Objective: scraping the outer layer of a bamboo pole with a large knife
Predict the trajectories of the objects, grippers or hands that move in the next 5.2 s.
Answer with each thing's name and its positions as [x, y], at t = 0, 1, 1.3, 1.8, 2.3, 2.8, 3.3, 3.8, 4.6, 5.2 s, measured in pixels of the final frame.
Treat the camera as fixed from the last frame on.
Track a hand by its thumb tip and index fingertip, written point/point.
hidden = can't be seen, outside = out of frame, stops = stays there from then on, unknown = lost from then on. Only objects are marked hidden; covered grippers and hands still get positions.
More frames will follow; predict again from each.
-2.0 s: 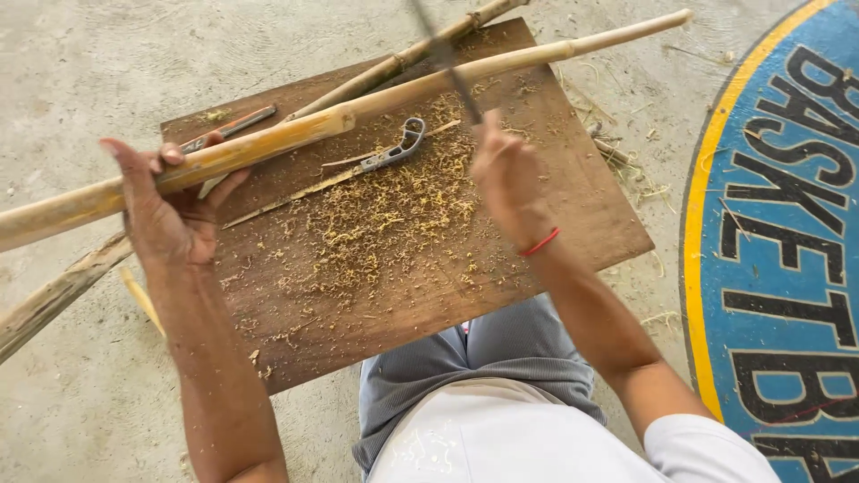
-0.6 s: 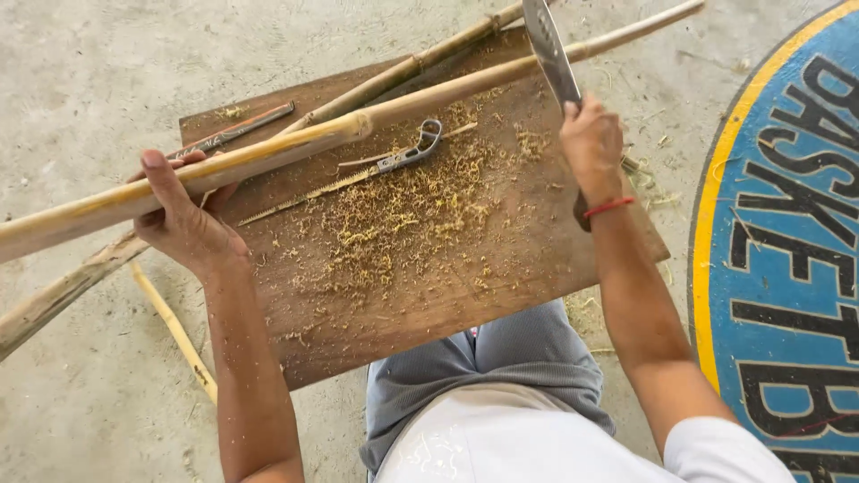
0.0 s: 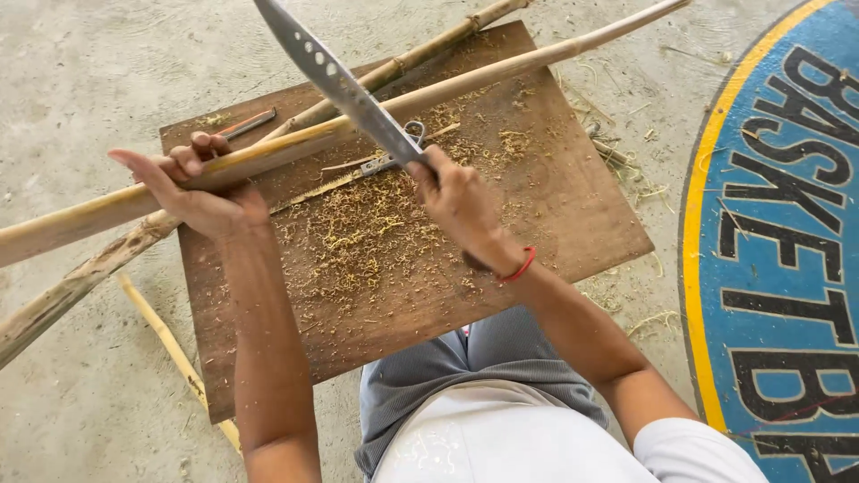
long pale scraped bamboo pole: [349, 126] [345, 147] [338, 147] [360, 137] [385, 120] [350, 129] [359, 131] [367, 121] [362, 135] [344, 132]
large knife with perforated blade: [387, 131] [505, 94] [579, 85] [520, 85] [417, 99] [470, 78] [544, 65] [385, 104] [540, 63] [568, 70]
left hand: [112, 168]/[171, 175] [99, 191]/[151, 207] [99, 195]/[148, 200] [107, 182]/[170, 199] [120, 172]/[198, 182] [65, 203]/[158, 207] [92, 208]/[176, 218] [130, 166]/[181, 166] [171, 175]/[237, 184] [144, 171]/[211, 172]
right hand: [417, 168]/[420, 174] [521, 124]/[518, 131] [593, 120]/[598, 129] [531, 113]/[538, 126] [428, 119]/[433, 122] [481, 101]/[491, 113] [549, 90]/[550, 100] [403, 137]/[411, 151] [545, 88]/[548, 103] [569, 95]/[572, 107]

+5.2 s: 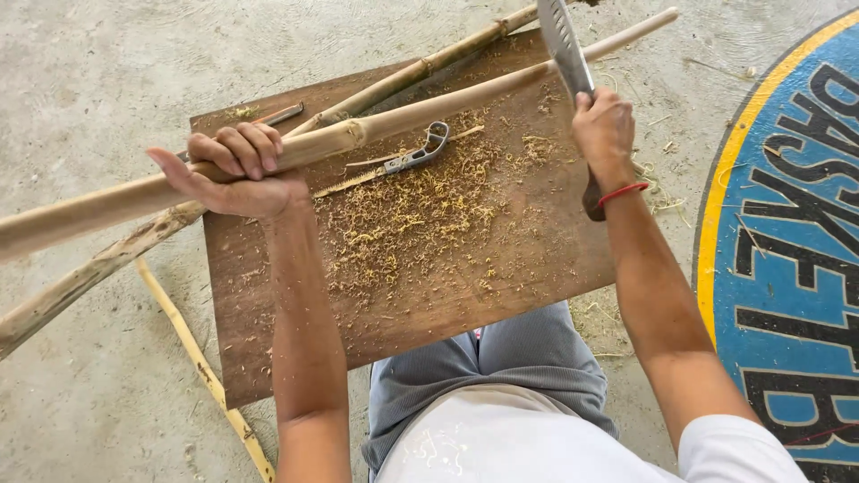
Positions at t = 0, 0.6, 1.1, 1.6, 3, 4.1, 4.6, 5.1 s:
long pale scraped bamboo pole: [356, 133] [355, 134] [325, 130] [320, 129] [311, 134] [317, 129] [326, 129] [318, 128]
large knife with perforated blade: [576, 72] [527, 73] [473, 82] [466, 102] [554, 86] [575, 94] [578, 99] [568, 102]
left hand: [161, 171]/[225, 172] [176, 168]/[235, 173] [101, 154]/[171, 174] [88, 161]/[167, 178] [96, 151]/[157, 163] [91, 156]/[163, 174] [97, 153]/[171, 170] [104, 154]/[169, 173]
right hand: [577, 98]/[579, 110] [536, 100]/[539, 116] [488, 111]/[495, 122] [484, 133]/[490, 152] [570, 116]/[573, 131] [592, 126]/[592, 141] [595, 131]/[596, 148] [587, 136]/[590, 151]

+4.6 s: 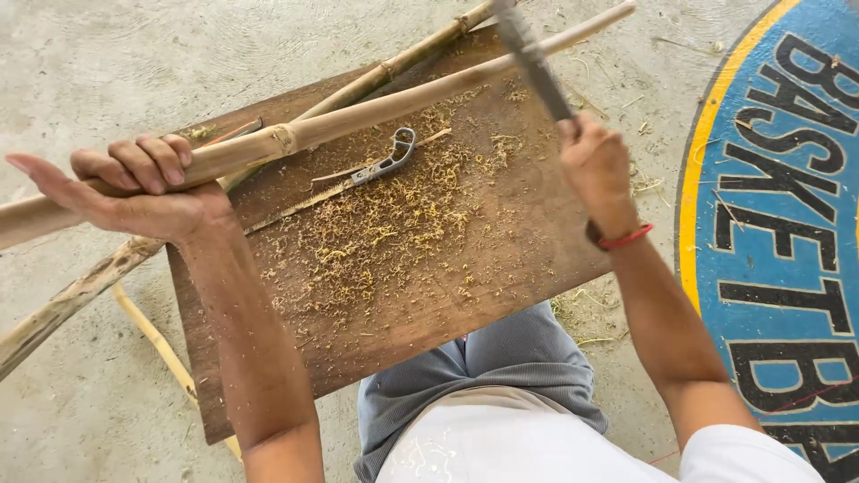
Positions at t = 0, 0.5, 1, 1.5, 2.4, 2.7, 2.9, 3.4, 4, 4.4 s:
large knife with perforated blade: [548, 89] [537, 92] [364, 154] [517, 82] [340, 185] [540, 106] [416, 152] [525, 115] [558, 79] [381, 152]
left hand: [26, 189]/[116, 198] [34, 189]/[115, 201] [45, 181]/[130, 200] [47, 173]/[97, 167] [47, 162]/[100, 152] [52, 168]/[102, 151] [52, 165]/[81, 152] [70, 166]/[101, 151] [50, 188]/[129, 207] [33, 173]/[118, 188]
right hand: [567, 122]/[570, 138] [559, 127]/[563, 141] [412, 186]/[425, 200] [537, 119]/[541, 113] [412, 216]/[424, 227] [548, 146]/[555, 162] [454, 204]/[459, 214] [544, 156]/[551, 168] [566, 107]/[572, 114] [431, 188]/[441, 204]

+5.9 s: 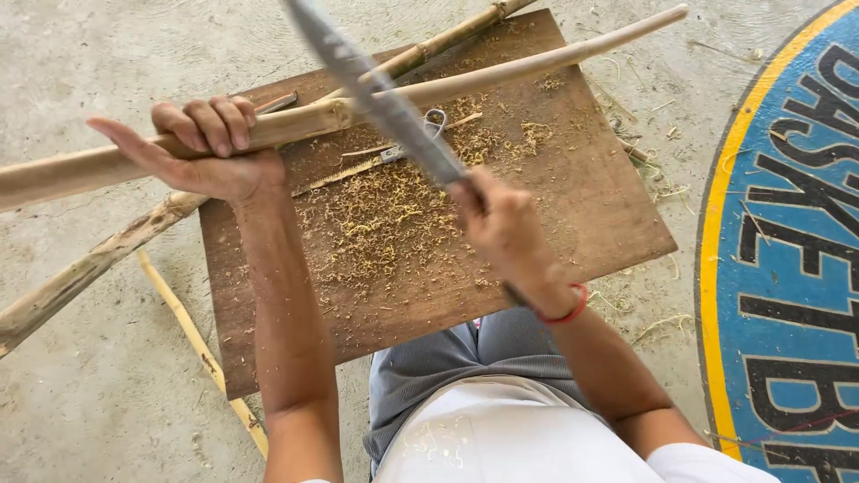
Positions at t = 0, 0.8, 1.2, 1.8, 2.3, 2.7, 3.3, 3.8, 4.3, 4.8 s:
long pale scraped bamboo pole: [341, 114] [336, 120] [337, 113] [333, 120] [325, 122] [324, 120] [318, 125] [315, 115] [325, 114] [318, 102]
large knife with perforated blade: [423, 145] [585, 96] [484, 114] [594, 96] [430, 143] [493, 123] [569, 97] [544, 89] [377, 141] [477, 113]
left hand: [109, 151]/[184, 153] [105, 170]/[188, 166] [91, 169]/[188, 163] [90, 173]/[183, 170] [93, 168]/[180, 169] [95, 168]/[181, 166] [107, 178]/[178, 175] [112, 123]/[172, 133] [126, 124]/[181, 127] [146, 125]/[176, 118]
right hand: [460, 186]/[471, 197] [596, 132]/[598, 149] [499, 152]/[505, 167] [602, 124]/[607, 138] [461, 187]/[469, 195] [509, 162]/[517, 177] [582, 130]/[586, 142] [557, 123]/[564, 139] [423, 179]/[429, 191] [497, 151]/[501, 156]

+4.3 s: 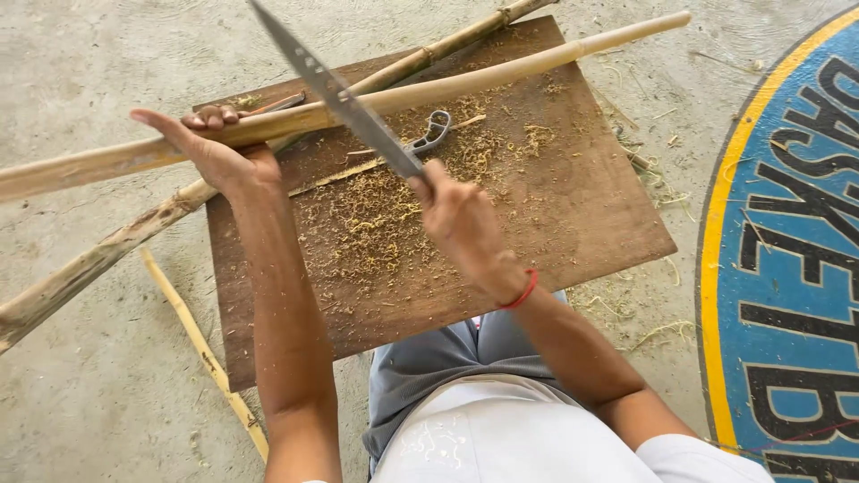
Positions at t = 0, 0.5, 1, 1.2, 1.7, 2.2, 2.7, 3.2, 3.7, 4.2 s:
long pale scraped bamboo pole: [331, 113] [324, 101] [347, 93] [383, 91] [368, 102] [361, 105] [372, 105] [369, 105] [371, 108] [381, 107]
large knife with perforated blade: [383, 140] [481, 113] [577, 79] [521, 97] [501, 105] [464, 116] [605, 93] [497, 107] [462, 122] [437, 139]
left hand: [137, 121]/[190, 124] [156, 122]/[185, 116] [214, 105]/[220, 100] [273, 102]/[269, 100] [310, 105]/[299, 102] [284, 110]/[278, 110] [251, 112]/[257, 123] [250, 110]/[262, 128] [251, 112]/[261, 132] [260, 111]/[266, 130]
right hand: [427, 177]/[433, 189] [500, 150]/[504, 155] [583, 118]/[587, 133] [539, 137]/[540, 146] [528, 143]/[533, 153] [487, 159]/[491, 166] [611, 119]/[619, 124] [522, 146]/[526, 157] [497, 164]/[499, 175] [472, 175]/[477, 189]

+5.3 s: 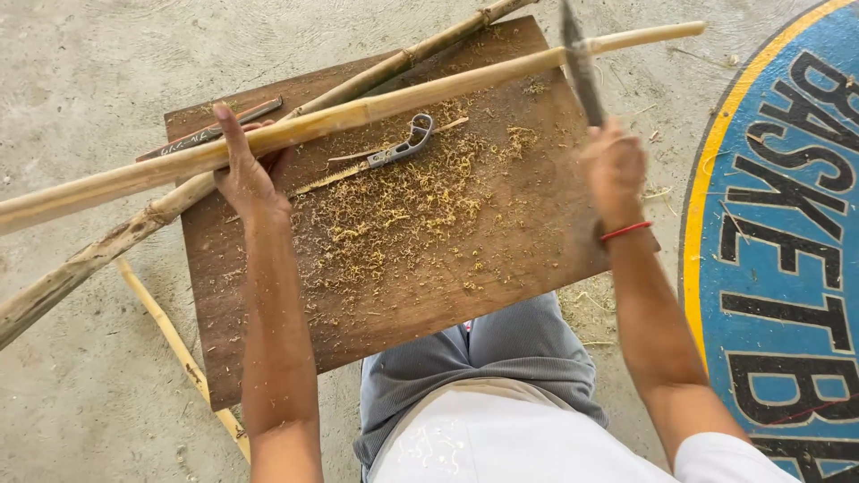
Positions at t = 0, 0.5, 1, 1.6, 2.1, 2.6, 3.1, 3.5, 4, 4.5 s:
long pale scraped bamboo pole: [365, 110] [369, 107] [385, 109] [381, 110] [412, 110] [402, 107] [402, 99] [409, 90] [404, 91] [400, 89]
large knife with perforated blade: [588, 94] [539, 101] [484, 130] [441, 153] [419, 172] [462, 155] [457, 150] [592, 115] [520, 123] [436, 156]
left hand: [224, 117]/[241, 126] [234, 109]/[249, 138] [198, 128]/[240, 122] [173, 145]/[218, 158] [171, 158]/[215, 172] [145, 160]/[195, 165] [153, 156]/[173, 149] [188, 127]/[178, 134] [182, 126]/[170, 136] [176, 128]/[182, 135]
right hand: [595, 129]/[601, 138] [553, 137]/[558, 149] [504, 170]/[516, 182] [468, 193]/[481, 206] [469, 206]/[475, 212] [492, 203]/[497, 208] [488, 190]/[496, 204] [597, 143]/[599, 160] [544, 164]/[551, 175] [482, 192]/[481, 198]

